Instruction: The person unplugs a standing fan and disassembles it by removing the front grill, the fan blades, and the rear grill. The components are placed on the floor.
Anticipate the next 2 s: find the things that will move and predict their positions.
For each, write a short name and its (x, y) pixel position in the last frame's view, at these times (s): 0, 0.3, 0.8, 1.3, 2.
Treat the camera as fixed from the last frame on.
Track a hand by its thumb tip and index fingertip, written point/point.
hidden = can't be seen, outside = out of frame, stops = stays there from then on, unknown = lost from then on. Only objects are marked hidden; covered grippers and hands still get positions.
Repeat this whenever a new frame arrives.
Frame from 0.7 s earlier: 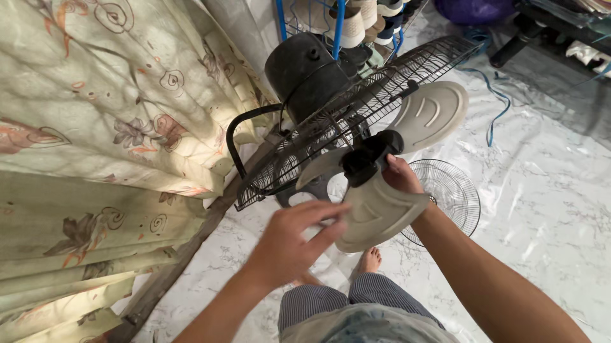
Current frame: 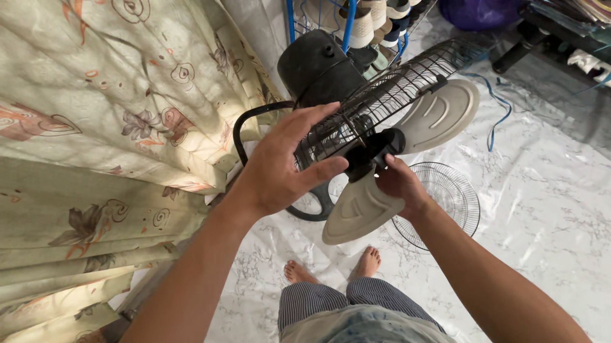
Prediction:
grey fan blades with black hub: (375, 155) (377, 153) (374, 152) (378, 146) (393, 159)
black standing fan with rear grill: (334, 95) (336, 96) (333, 95) (333, 89) (357, 102)
left hand: (344, 167)/(332, 106) (339, 163)/(331, 107) (335, 165)/(330, 108) (343, 171)/(336, 106) (319, 100)/(329, 79)
right hand: (391, 156)/(364, 156) (390, 151)/(365, 151) (381, 153)/(372, 147) (390, 152)/(369, 143) (408, 166)/(399, 161)

